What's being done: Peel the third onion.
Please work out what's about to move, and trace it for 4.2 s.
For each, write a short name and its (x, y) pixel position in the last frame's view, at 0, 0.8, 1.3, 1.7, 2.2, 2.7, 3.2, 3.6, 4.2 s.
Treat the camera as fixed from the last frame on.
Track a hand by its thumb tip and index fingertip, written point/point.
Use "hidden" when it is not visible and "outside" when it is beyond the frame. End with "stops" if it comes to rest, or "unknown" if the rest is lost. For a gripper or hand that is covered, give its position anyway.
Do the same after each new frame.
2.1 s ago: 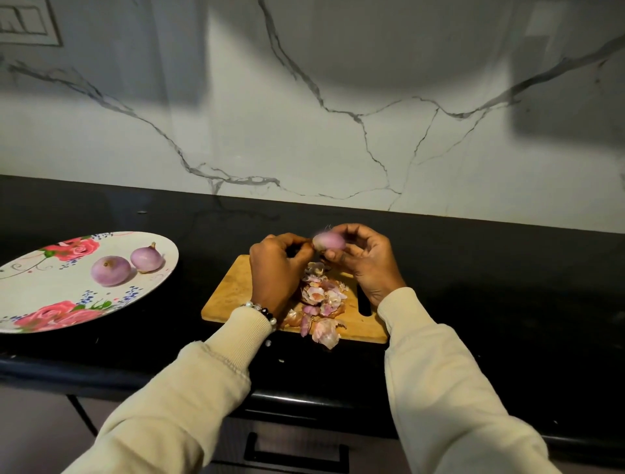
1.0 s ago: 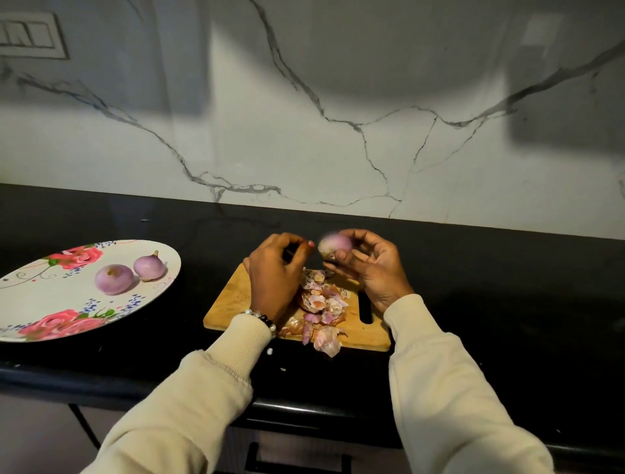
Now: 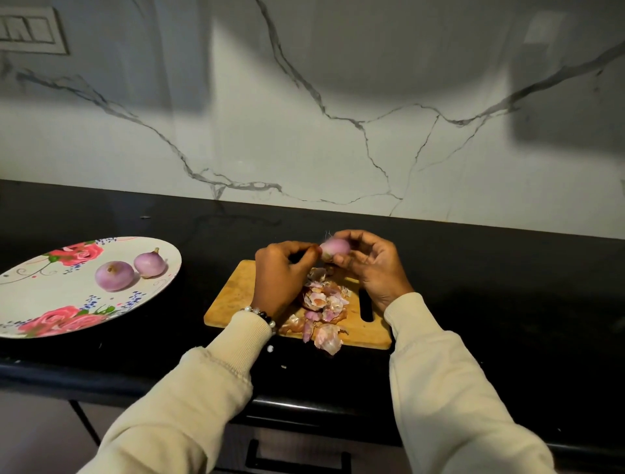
left hand: (314, 248)/(318, 244) (312, 250)/(308, 252) (297, 243)/(299, 245) (311, 246)/(318, 246) (325, 261)/(322, 252) (330, 267)/(321, 261) (325, 257)/(324, 251) (326, 260)/(323, 258) (321, 258)/(323, 248)
right hand: (333, 259)/(335, 237) (326, 263)/(330, 239) (346, 247)/(342, 232) (347, 247)/(341, 234) (340, 250)/(335, 238) (336, 253)/(333, 242) (335, 248)/(332, 247) (335, 252)/(335, 249) (334, 253)/(333, 247)

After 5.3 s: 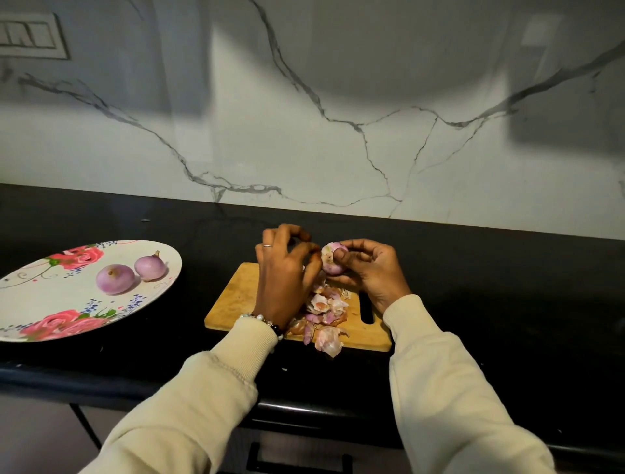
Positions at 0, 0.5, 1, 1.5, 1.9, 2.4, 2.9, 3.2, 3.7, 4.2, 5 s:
left hand: (317, 252)/(313, 249) (317, 256)/(310, 253) (334, 264)/(315, 255) (326, 263)/(323, 253) (326, 260)/(317, 259) (327, 256)/(325, 250) (319, 260)/(318, 253) (321, 257)/(322, 249) (315, 256)/(316, 249) (323, 257)/(327, 250) (318, 254)/(322, 245)

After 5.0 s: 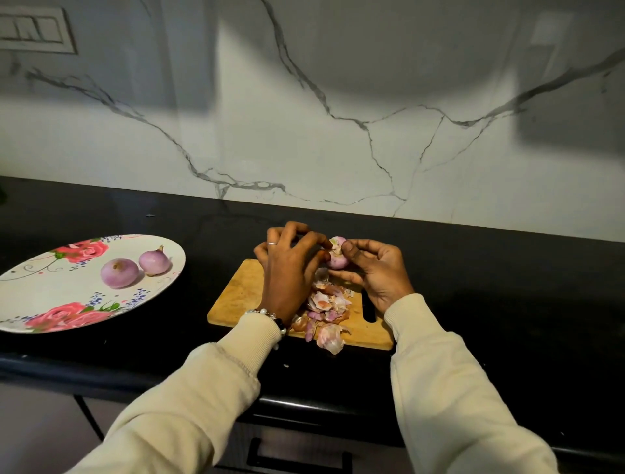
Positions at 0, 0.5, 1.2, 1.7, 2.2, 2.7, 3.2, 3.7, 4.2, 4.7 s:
left hand: (322, 251)/(326, 243) (318, 260)/(324, 247) (328, 252)/(326, 249) (331, 259)/(320, 253) (332, 261)/(328, 256) (334, 258)/(320, 257) (323, 250)/(318, 248) (315, 247)/(311, 247) (322, 250)/(323, 243) (311, 250)/(313, 241)

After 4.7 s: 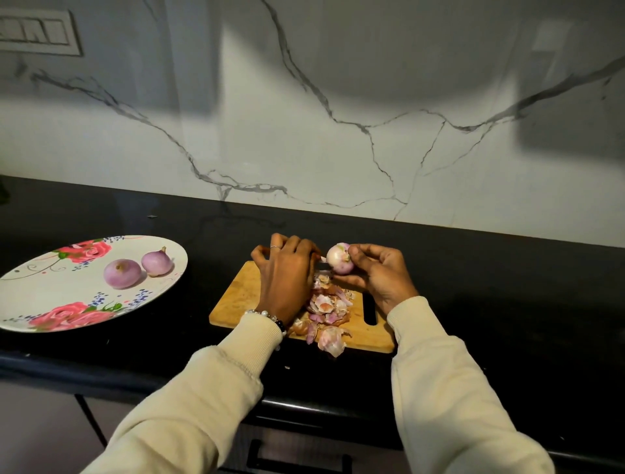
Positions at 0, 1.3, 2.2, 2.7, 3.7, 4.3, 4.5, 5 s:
left hand: (313, 252)/(314, 244) (332, 260)/(331, 264) (325, 257)/(327, 263) (337, 258)/(337, 249) (330, 261)/(333, 261) (328, 266)/(327, 266) (327, 259)/(331, 261) (328, 253)/(332, 255)

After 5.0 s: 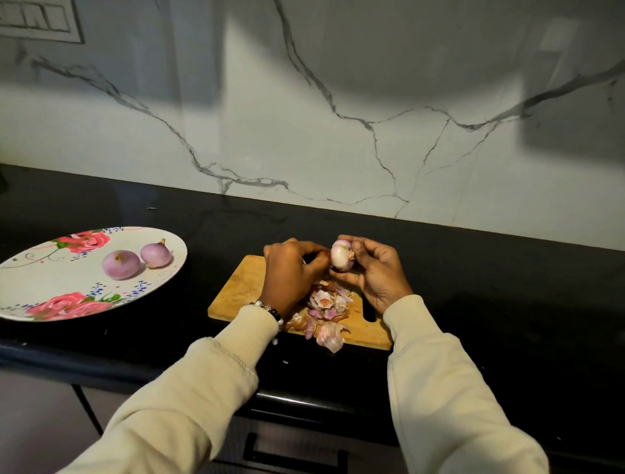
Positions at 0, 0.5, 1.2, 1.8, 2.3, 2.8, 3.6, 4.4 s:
left hand: (328, 249)/(333, 250) (329, 246)/(332, 232) (334, 255)/(330, 252) (334, 251)/(334, 239) (339, 253)/(335, 245) (334, 253)/(332, 254) (332, 249)/(332, 241) (326, 250)/(329, 245)
right hand: (352, 244)/(338, 242) (353, 242)/(339, 236) (353, 242)/(339, 235) (356, 233)/(339, 229) (351, 243)/(342, 227) (343, 247)/(335, 232) (345, 245)/(346, 233) (340, 249)/(347, 237)

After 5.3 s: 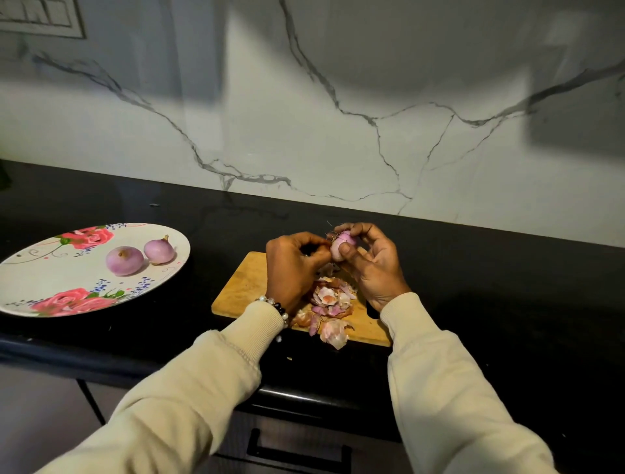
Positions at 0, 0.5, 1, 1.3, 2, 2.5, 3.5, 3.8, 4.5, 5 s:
left hand: (330, 248)/(330, 243) (334, 249)/(335, 240) (328, 244)/(329, 239) (317, 234)/(324, 232) (337, 252)/(334, 249) (320, 234)/(325, 232) (338, 250)/(334, 247) (336, 256)/(332, 252) (331, 246)/(334, 244) (334, 253)/(331, 250)
right hand: (339, 247)/(348, 235) (344, 243)/(353, 232) (340, 243)/(348, 232) (345, 238)/(344, 224) (346, 240)/(340, 229) (354, 233)/(342, 224) (352, 238)/(333, 239) (349, 240)/(334, 240) (351, 237)/(336, 237) (346, 240)/(334, 237)

